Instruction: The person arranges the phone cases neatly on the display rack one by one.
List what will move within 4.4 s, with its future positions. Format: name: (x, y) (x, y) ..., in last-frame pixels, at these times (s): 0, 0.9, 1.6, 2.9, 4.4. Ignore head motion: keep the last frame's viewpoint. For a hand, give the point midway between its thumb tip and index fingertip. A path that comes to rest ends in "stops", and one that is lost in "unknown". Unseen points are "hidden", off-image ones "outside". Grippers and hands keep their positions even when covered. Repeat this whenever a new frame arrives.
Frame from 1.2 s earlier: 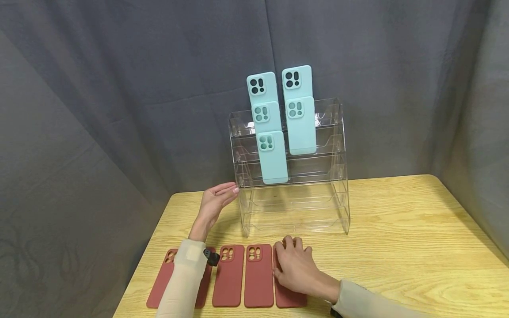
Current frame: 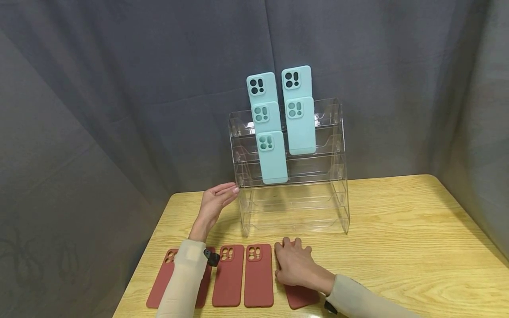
red phone case: (297, 279) (294, 257) (310, 178) (304, 152) (303, 154)
right hand: (277, 256) (277, 229) (300, 158) (291, 139) (307, 143)

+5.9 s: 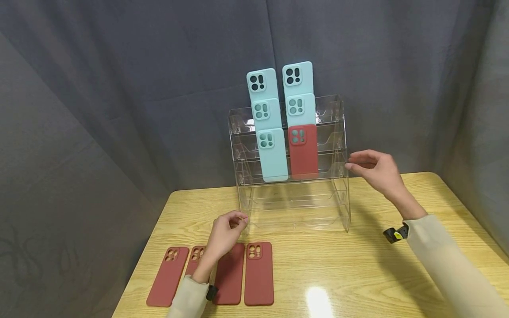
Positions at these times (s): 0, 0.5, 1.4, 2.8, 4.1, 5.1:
red phone case: (259, 274) (259, 274) (259, 274) (260, 275) (267, 260) (292, 185)
left hand: (250, 215) (259, 236) (271, 255) (276, 253) (279, 234) (296, 168)

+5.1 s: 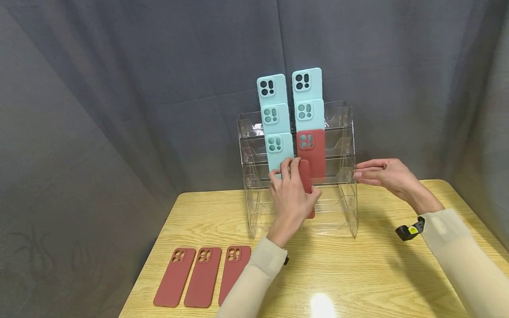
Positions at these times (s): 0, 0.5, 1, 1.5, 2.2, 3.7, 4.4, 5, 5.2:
red phone case: (300, 188) (308, 177) (314, 182) stops
red phone case: (235, 275) (235, 275) (235, 275) (235, 275) (235, 275) (237, 277) (238, 278) (247, 264) (254, 251)
left hand: (304, 172) (316, 161) (321, 167) (320, 168) (284, 187) (252, 251) (255, 252) (263, 234) (267, 223)

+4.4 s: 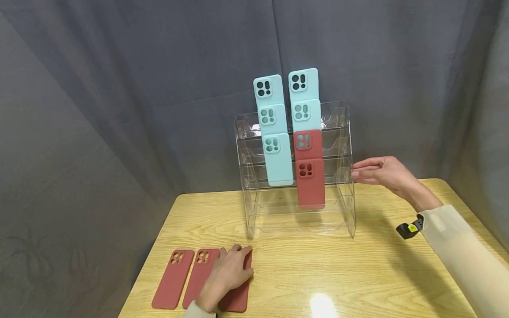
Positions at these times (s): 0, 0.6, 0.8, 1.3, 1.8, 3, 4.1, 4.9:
red phone case: (236, 279) (245, 265) (252, 252) (266, 224) (277, 194) (279, 185) stops
left hand: (254, 252) (261, 235) (265, 224) (275, 200) (284, 174) (292, 168) (260, 193) (224, 242)

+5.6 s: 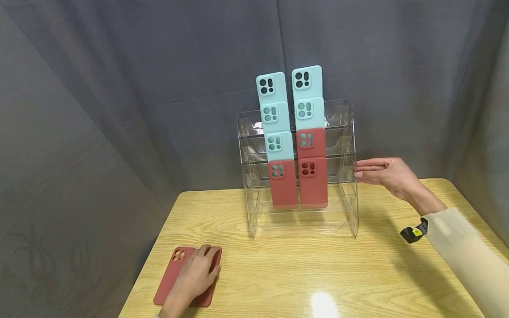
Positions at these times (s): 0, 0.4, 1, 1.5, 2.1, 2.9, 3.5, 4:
red phone case: (205, 276) (205, 277) (205, 279) (206, 279) (232, 252) (274, 218) (295, 207) (308, 202)
left hand: (224, 252) (223, 250) (223, 251) (225, 248) (245, 223) (283, 196) (302, 186) (315, 184)

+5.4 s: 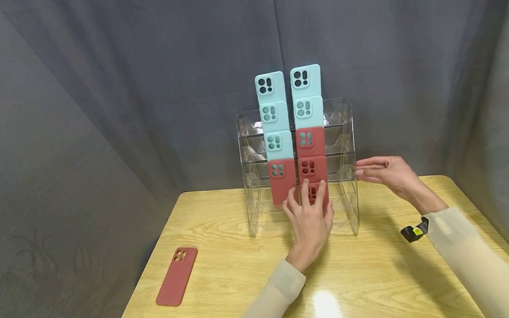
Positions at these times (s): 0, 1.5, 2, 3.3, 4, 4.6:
red phone case: (177, 276) (177, 276) (177, 276) (179, 278) (185, 270) (211, 240)
left hand: (322, 189) (217, 228) (202, 238) (200, 248) (202, 238) (222, 212)

